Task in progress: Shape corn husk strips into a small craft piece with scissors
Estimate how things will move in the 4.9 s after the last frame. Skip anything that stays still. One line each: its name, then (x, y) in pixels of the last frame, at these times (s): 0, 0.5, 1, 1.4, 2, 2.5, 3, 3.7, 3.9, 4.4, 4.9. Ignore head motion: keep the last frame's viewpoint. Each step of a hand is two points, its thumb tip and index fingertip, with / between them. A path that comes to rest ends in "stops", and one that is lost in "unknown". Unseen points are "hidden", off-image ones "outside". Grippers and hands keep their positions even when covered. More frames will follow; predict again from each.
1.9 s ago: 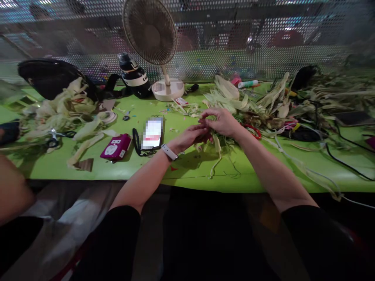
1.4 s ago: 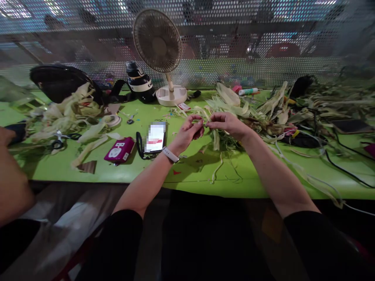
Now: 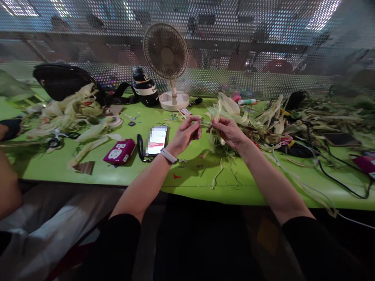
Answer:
knotted pale green corn husk strips: (206, 123) (208, 121) (207, 126) (211, 128) (211, 129) (212, 129) (206, 126) (206, 129) (205, 130) (206, 131) (211, 125)
left hand: (200, 120)/(200, 122) (200, 121)/(202, 134) (204, 129)/(205, 127) (214, 132)/(208, 139) (219, 141)/(211, 148) (214, 135)/(212, 143) (203, 122)/(202, 126) (207, 128)/(205, 126) (205, 126)/(204, 127) (207, 126)/(205, 127) (212, 138)/(211, 139)
right hand: (211, 123)/(215, 127) (210, 121)/(212, 122) (210, 120)/(212, 124) (215, 115)/(213, 125) (208, 129)/(209, 129) (215, 116)/(211, 123) (214, 117)/(208, 129) (210, 128)/(211, 132) (209, 130)/(209, 132) (206, 132)/(210, 133) (212, 121)/(209, 128)

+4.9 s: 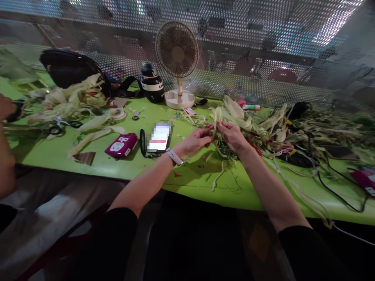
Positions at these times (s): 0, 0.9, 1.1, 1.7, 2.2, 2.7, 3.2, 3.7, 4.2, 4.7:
knotted pale green corn husk strips: (216, 127) (207, 127) (206, 124) (206, 128) (207, 130) (211, 130) (212, 129) (205, 129) (207, 131) (211, 135)
left hand: (215, 140)/(215, 141) (206, 125)/(206, 120) (205, 125)/(205, 121) (209, 129)/(206, 133) (203, 133)/(202, 138) (210, 126)/(203, 133) (212, 127)/(206, 133) (206, 123)/(202, 129) (211, 127)/(203, 133) (213, 135)/(206, 139)
right hand: (218, 123)/(213, 130) (217, 118)/(212, 132) (206, 128)/(210, 136) (203, 136)/(205, 140) (207, 131)/(212, 135) (209, 131)/(213, 135) (214, 127)/(214, 127) (211, 139)/(202, 136) (209, 131)/(207, 133) (212, 126)/(210, 130)

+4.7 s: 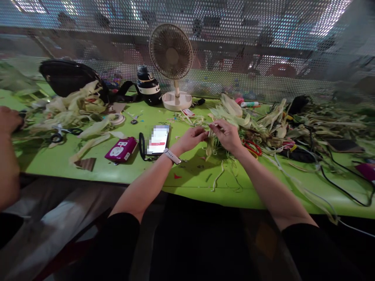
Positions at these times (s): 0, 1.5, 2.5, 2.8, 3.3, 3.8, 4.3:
knotted pale green corn husk strips: (210, 134) (208, 128) (206, 120) (204, 122) (204, 123) (208, 135) (211, 130)
left hand: (211, 134)/(205, 139) (207, 132)/(204, 128) (203, 124)/(200, 113) (202, 122)/(195, 118) (200, 122)/(192, 119) (211, 147)/(210, 136) (211, 139)/(208, 134)
right hand: (210, 126)/(209, 130) (209, 125)/(211, 130) (211, 126)/(210, 128) (211, 129)/(211, 127) (209, 133)/(209, 130) (209, 135)/(210, 135) (212, 125)/(213, 127)

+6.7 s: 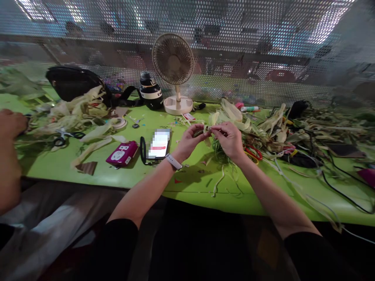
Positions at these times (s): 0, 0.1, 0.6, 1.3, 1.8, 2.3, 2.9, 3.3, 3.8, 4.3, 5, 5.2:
knotted pale green corn husk strips: (209, 129) (209, 129) (210, 130) (210, 134) (211, 132) (213, 133) (215, 130) (218, 131) (217, 132) (215, 132) (209, 132) (208, 137)
left hand: (210, 135)/(204, 129) (211, 135)/(205, 130) (213, 137)/(205, 131) (210, 131)/(206, 132) (212, 138)/(211, 135) (212, 141)/(210, 137) (210, 137)/(205, 136) (210, 136)/(205, 136) (213, 136)/(212, 137) (215, 138)/(213, 142) (211, 134)/(204, 140) (211, 137)/(201, 142)
right hand: (212, 129)/(210, 131) (212, 129)/(211, 130) (213, 133)/(208, 133) (213, 133)/(210, 135) (214, 134)/(211, 136) (214, 138)/(213, 121) unknown

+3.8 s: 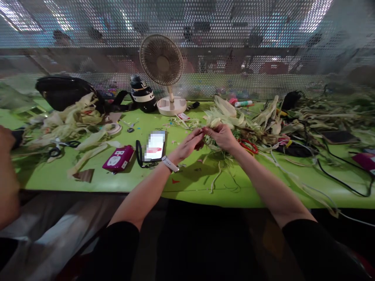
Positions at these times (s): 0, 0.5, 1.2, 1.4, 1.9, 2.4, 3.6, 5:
knotted pale green corn husk strips: (210, 130) (208, 129) (202, 130) (202, 135) (205, 130) (203, 129) (199, 126) (206, 132)
left hand: (206, 134)/(206, 135) (208, 136)/(207, 139) (205, 132)/(198, 139) (205, 135)/(195, 140) (206, 132)/(201, 138) (206, 133)/(203, 134) (201, 129)/(198, 127) (208, 138)/(207, 141)
right hand: (202, 129)/(204, 133) (205, 124)/(204, 131) (202, 129)/(209, 137) (203, 126)/(209, 136) (213, 113)/(213, 127) (200, 131)/(208, 135) (199, 136)/(202, 140) (207, 122)/(207, 127)

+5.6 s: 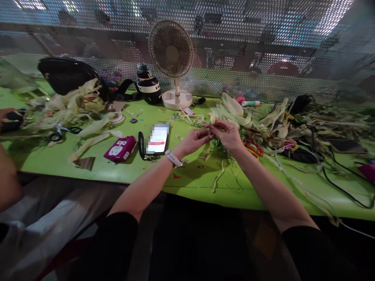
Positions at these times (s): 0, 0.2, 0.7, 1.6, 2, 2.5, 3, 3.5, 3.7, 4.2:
knotted pale green corn husk strips: (212, 129) (212, 130) (212, 129) (203, 125) (204, 124) (203, 122) (206, 124) stops
right hand: (208, 124)/(208, 129) (211, 122)/(211, 126) (218, 115)/(218, 124) (200, 133)/(207, 141) (199, 138)/(204, 143) (212, 121)/(212, 131) (212, 122)/(215, 129) (215, 119)/(218, 128) (215, 120)/(218, 129) (223, 116)/(223, 116)

